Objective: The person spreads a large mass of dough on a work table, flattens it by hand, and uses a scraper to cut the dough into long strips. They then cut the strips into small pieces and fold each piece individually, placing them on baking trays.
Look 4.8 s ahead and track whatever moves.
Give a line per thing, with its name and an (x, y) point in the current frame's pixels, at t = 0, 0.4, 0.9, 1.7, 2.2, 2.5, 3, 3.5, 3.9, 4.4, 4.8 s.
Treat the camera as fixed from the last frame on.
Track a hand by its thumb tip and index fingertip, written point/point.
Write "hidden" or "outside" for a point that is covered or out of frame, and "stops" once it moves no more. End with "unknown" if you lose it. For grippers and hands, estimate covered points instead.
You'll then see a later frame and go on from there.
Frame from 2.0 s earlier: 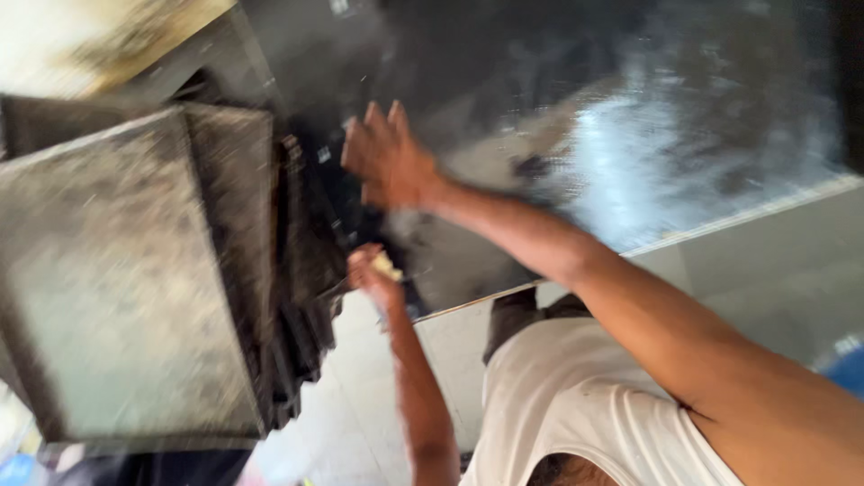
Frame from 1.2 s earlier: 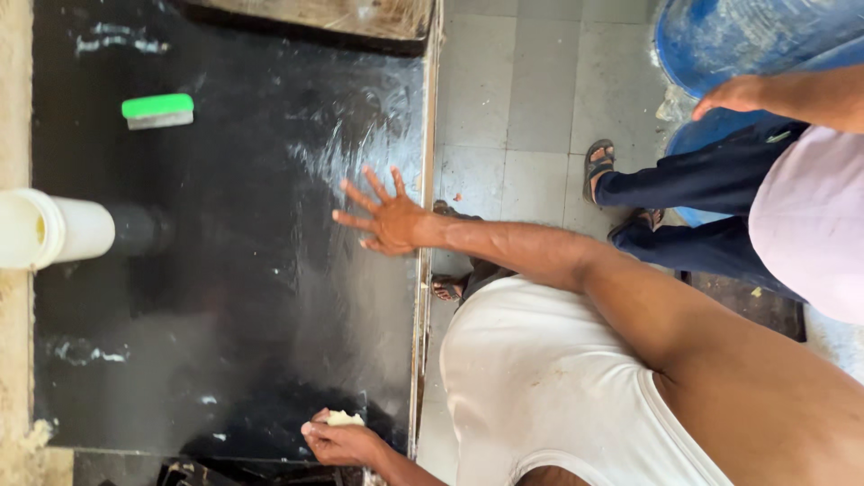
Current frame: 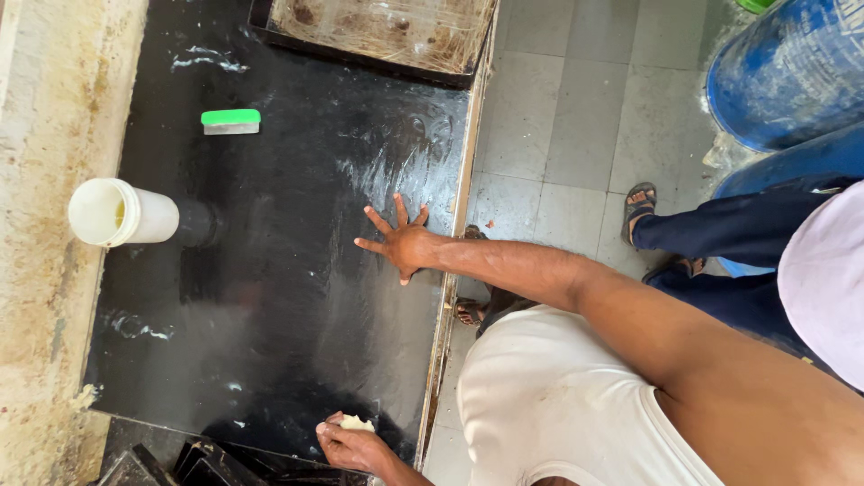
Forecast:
large mass of pale dough: hidden hidden hidden hidden hidden hidden hidden (328, 86) (328, 86) (323, 284) (286, 276)
small scrap of dough: (356, 424) (371, 417) (381, 435) (419, 442) (431, 470) (437, 467) (432, 451) (440, 439) (456, 448) hidden hidden
left hand: (318, 427)/(342, 415) (333, 420)/(355, 409) (349, 443)/(366, 429) (400, 454)/(411, 443) (417, 482)/(426, 474) (418, 485)/(430, 474) (414, 469)/(423, 455) (414, 452)/(424, 442) (429, 474)/(443, 448) (338, 320)/(313, 328) (371, 293)/(303, 322)

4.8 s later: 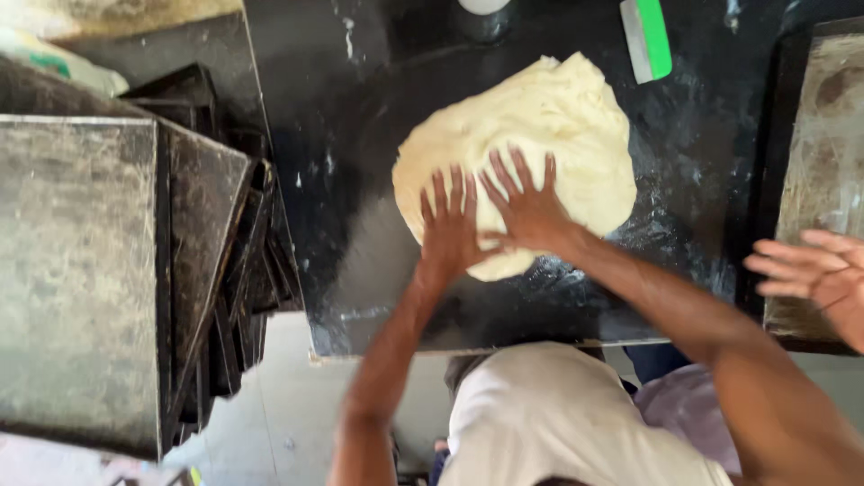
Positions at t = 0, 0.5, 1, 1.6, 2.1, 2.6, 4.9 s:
large mass of pale dough: (517, 159) (499, 168) (497, 172) (509, 162) (493, 176) (435, 205) (435, 205)
left hand: (507, 254)/(466, 179) (499, 206)/(453, 152) (503, 285)/(481, 232) (414, 247)/(386, 227) (413, 251)/(384, 230) (394, 238)/(364, 221) (391, 249)/(366, 232)
right hand: (480, 237)/(483, 173) (497, 170)/(493, 115) (505, 255)/(493, 207) (564, 209)/(578, 162) (431, 184)/(428, 125) (586, 162)/(596, 158) (493, 204)/(491, 161)

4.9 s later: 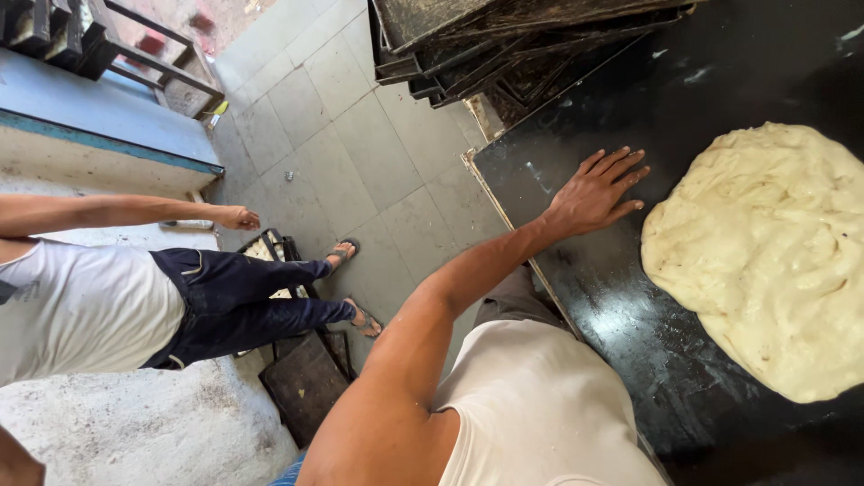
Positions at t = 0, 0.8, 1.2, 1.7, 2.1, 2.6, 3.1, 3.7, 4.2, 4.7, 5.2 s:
large mass of pale dough: (769, 257) (769, 257) (769, 257) (838, 316) (795, 325) (839, 387) (839, 341) (794, 338) (794, 338) (794, 338) (783, 337)
left hand: (640, 207)/(645, 168) (650, 221)/(656, 185) (626, 214)/(633, 176) (779, 165)/(756, 115) (823, 247)/(810, 221) (811, 271)/(841, 257) (604, 252)/(676, 226) (629, 286)/(675, 243) (635, 234)/(663, 196) (628, 247)/(647, 203) (630, 357)/(728, 298)
right hand: (781, 310)/(843, 286) (681, 245)/(740, 205) (772, 263)/(842, 237) outside outside outside outside/(835, 478) outside unknown

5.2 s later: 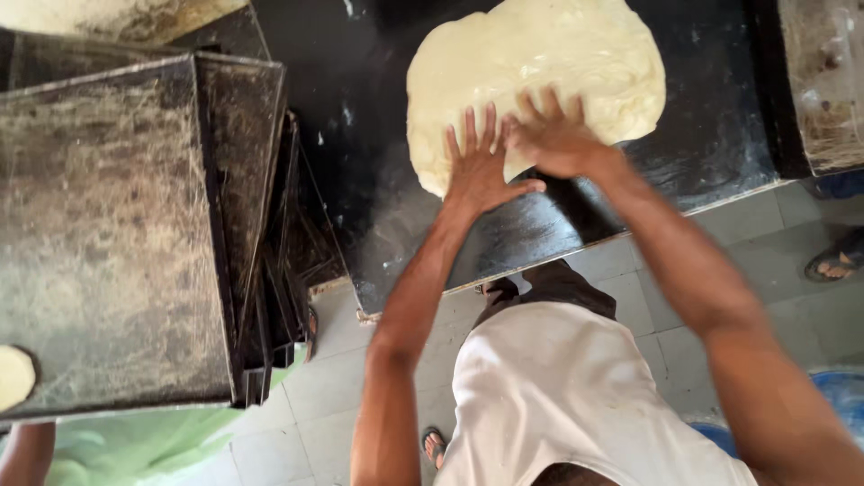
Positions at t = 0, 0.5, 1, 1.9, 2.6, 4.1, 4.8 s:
large mass of pale dough: (533, 84) (542, 92) (520, 82) (525, 52) (522, 123) (525, 94) (526, 126)
left hand: (537, 192)/(497, 115) (486, 174)/(473, 125) (406, 32)/(377, 17) (495, 41)/outside (466, 167)/(424, 121) (617, 121)/(583, 89) (557, 23)/outside
right hand: (519, 148)/(519, 103) (557, 142)/(548, 118) unknown

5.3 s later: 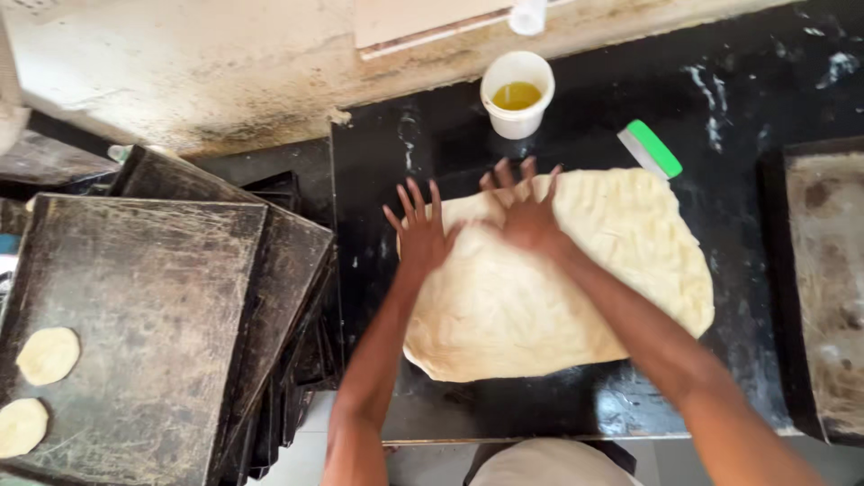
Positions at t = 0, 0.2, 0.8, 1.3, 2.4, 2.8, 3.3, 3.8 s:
large mass of pale dough: (556, 274) (576, 246) (555, 207) (567, 199) (535, 216) (537, 227) (559, 229) (534, 242)
left hand: (465, 223)/(431, 185) (461, 219)/(428, 185) (454, 231)/(425, 189) (486, 212)/(462, 167) (525, 323)/(511, 270) (473, 311)/(459, 263) (446, 298)/(431, 272) (428, 255)/(437, 228)
right hand: (479, 223)/(490, 178) (467, 231)/(476, 191) (509, 265)/(473, 257) (620, 327)/(671, 301) (555, 306)/(563, 263) (625, 229)/(633, 204) (501, 61)/(518, 58) (502, 153)/(505, 116)

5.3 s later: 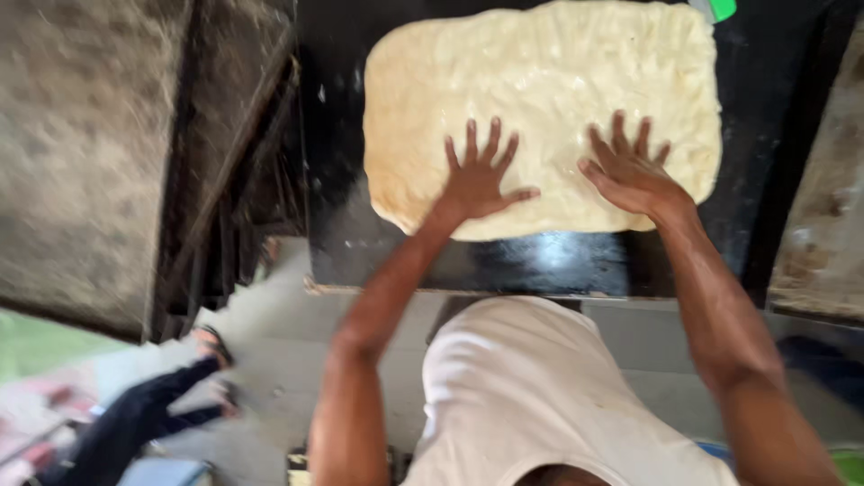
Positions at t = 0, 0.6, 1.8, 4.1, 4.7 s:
large mass of pale dough: (543, 119) (543, 76) (530, 93) (492, 90) (492, 90)
green-handled dough scraper: (715, 9) (715, 9) (715, 9) outside hidden
left hand: (546, 208)/(529, 136) (456, 157)/(450, 120) (474, 220)/(442, 170) (338, 166)/(311, 138) (328, 174)/(327, 154)
right hand: (581, 172)/(595, 127) (643, 111)/(634, 86) (592, 169)/(607, 114) outside (353, 67)/(352, 20)

